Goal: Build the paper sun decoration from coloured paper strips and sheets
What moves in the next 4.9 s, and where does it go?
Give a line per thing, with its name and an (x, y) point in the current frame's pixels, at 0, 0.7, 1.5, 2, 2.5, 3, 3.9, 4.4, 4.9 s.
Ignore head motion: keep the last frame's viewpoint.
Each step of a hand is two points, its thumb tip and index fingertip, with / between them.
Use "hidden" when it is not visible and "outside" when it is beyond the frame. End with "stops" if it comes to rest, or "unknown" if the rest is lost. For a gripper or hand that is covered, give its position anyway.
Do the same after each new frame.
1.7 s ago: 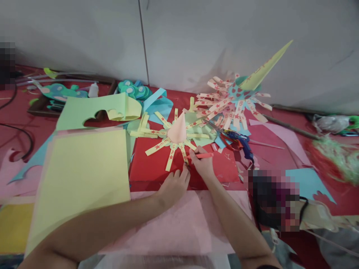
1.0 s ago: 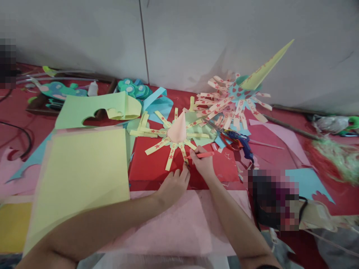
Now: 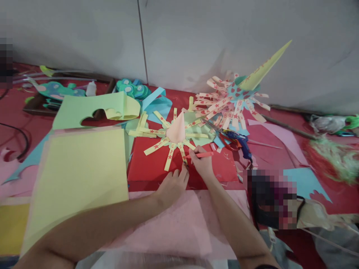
red marker pen: (201, 155) (201, 155) (202, 155) (204, 155) (225, 148) (229, 148) (230, 148) (226, 149) (199, 154)
left hand: (179, 178)/(186, 170) (180, 178)/(185, 169) (179, 178)/(187, 170) (179, 178)/(187, 170) (185, 164)/(186, 158) (183, 119)/(180, 115) (184, 115)/(185, 111) (175, 148)/(178, 136) (187, 178)/(190, 162)
right hand: (190, 149)/(196, 158) (190, 150)/(196, 159) (190, 149)/(195, 158) (193, 148)/(197, 157) (219, 140)/(216, 142) (222, 137)/(220, 140) (224, 138)/(222, 140) (222, 140)/(219, 137) (193, 150)/(193, 147)

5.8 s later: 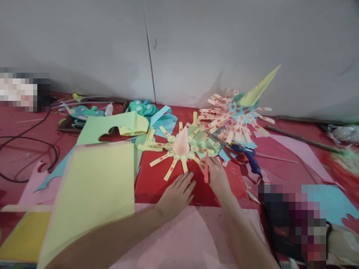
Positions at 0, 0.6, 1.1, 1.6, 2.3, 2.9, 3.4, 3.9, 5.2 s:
red marker pen: (206, 172) (204, 172) (206, 171) (211, 171) (195, 170) (205, 167) (201, 162) (216, 160) (202, 162)
left hand: (193, 193)/(195, 180) (193, 193)/(194, 180) (191, 192)/(190, 175) (190, 192)/(189, 173) (190, 193)/(189, 175) (191, 192)/(188, 177) stops
right hand: (203, 165)/(199, 163) (202, 166)/(198, 163) (201, 164)/(199, 162) (204, 160)/(197, 161) (188, 163)/(186, 160) (198, 157)/(191, 156) (192, 156)/(194, 161) (213, 153)/(211, 159) (194, 158)/(197, 164)

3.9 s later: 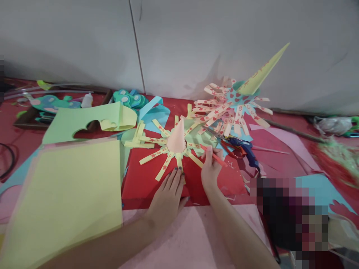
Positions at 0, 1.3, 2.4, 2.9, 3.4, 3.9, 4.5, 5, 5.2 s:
red marker pen: (214, 156) (199, 159) (195, 158) (197, 157) (197, 158) (199, 160) stops
right hand: (211, 148)/(208, 155) (190, 154)/(193, 161) (186, 153)/(191, 160) (189, 152)/(193, 158) (190, 152)/(194, 159) (191, 153)/(194, 162) (186, 154)/(193, 164) stops

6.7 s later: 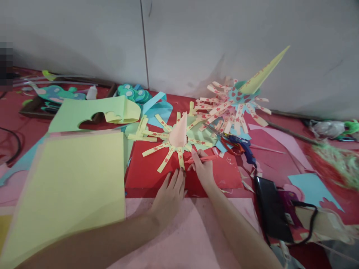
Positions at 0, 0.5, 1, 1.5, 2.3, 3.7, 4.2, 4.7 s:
red marker pen: (203, 159) (199, 163) stops
right hand: (191, 151)/(195, 162) (187, 155)/(192, 164) (185, 156)/(192, 166) (189, 155)/(194, 165) (186, 157)/(192, 168) (186, 157)/(192, 166) (184, 157)/(191, 167) (186, 155)/(192, 165)

